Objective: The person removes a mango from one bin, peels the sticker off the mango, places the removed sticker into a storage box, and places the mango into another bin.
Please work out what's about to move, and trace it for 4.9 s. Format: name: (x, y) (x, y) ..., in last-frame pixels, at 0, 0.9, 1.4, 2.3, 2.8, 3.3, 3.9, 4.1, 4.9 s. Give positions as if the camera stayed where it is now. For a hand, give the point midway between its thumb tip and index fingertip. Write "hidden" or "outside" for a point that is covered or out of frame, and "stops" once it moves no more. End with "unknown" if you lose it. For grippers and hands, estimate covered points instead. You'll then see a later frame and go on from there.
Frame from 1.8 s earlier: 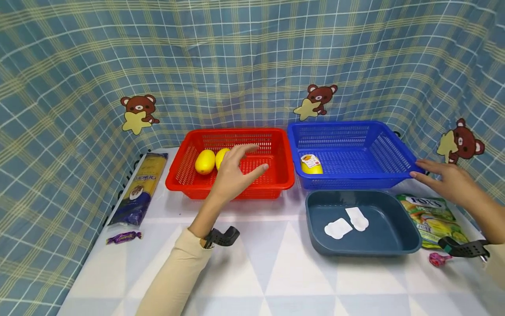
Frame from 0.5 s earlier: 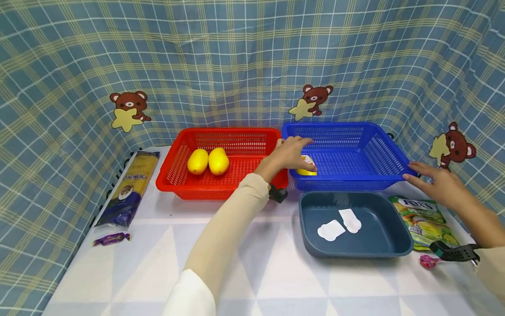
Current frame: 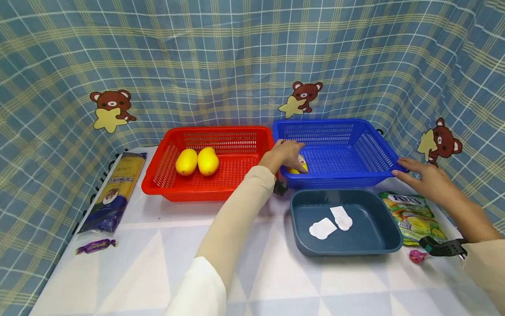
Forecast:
yellow mango: (297, 165) (305, 156) (302, 150) (278, 178) (261, 206) (247, 233) (235, 256) stops
white printed fruit sticker: (302, 161) (302, 148) (298, 142) (273, 170) (254, 198) (240, 226) (231, 247) (233, 250) (236, 248)
left hand: (304, 158) (303, 154) (302, 148) (279, 177) (260, 206) (246, 233) (236, 255) stops

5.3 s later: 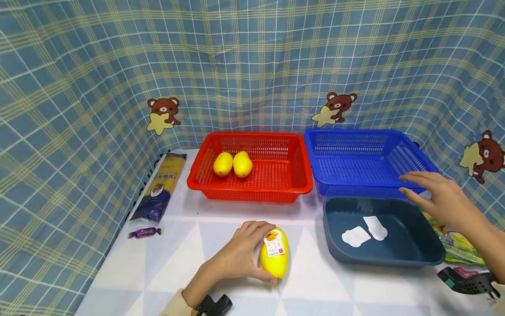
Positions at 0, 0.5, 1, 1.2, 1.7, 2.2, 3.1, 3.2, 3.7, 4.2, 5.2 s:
white printed fruit sticker: (275, 243) (275, 244) (275, 245) (275, 245) (275, 245) (275, 246) (271, 243) (271, 243) (272, 233) (292, 210) (408, 238)
right hand: (399, 185) (364, 208) (334, 225) (322, 232) (304, 243) (291, 250) (278, 251) (279, 251) (282, 234) (305, 210) (408, 232)

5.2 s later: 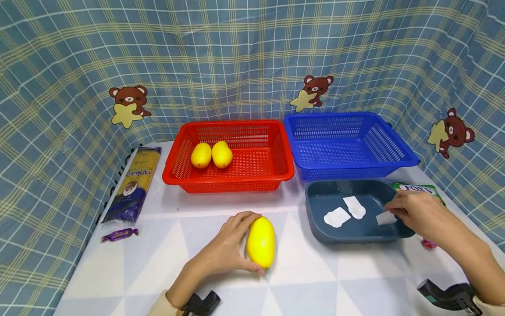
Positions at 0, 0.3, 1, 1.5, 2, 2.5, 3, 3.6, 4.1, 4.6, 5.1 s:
white printed fruit sticker: (387, 218) (378, 220) (367, 225) stops
left hand: (260, 243) (261, 243) (260, 242) (260, 243) (259, 242) (259, 242) (258, 243) (258, 242) (259, 242) (234, 208) (175, 175)
right hand: (386, 212) (382, 210) (362, 202) (332, 198) (307, 210) (279, 228) (266, 242) (261, 244) stops

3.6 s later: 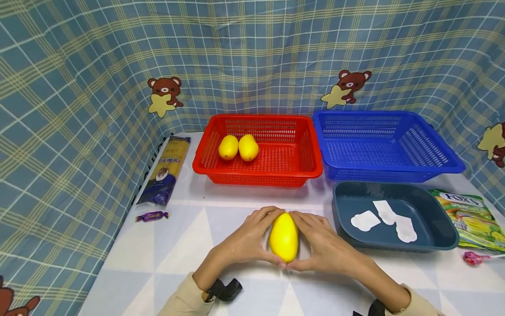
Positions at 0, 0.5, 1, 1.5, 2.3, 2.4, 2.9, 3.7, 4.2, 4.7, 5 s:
yellow mango: (284, 238) (285, 238) (285, 239) (284, 240) (284, 234) (286, 230) (291, 194) (287, 158) (275, 137) (268, 130) (265, 128)
left hand: (283, 238) (284, 238) (261, 202) (206, 166) (199, 169) stops
right hand: (286, 240) (285, 240) (287, 242) (286, 243) (286, 236) (286, 233) (294, 198) (289, 160) (276, 139) (269, 131) (265, 130)

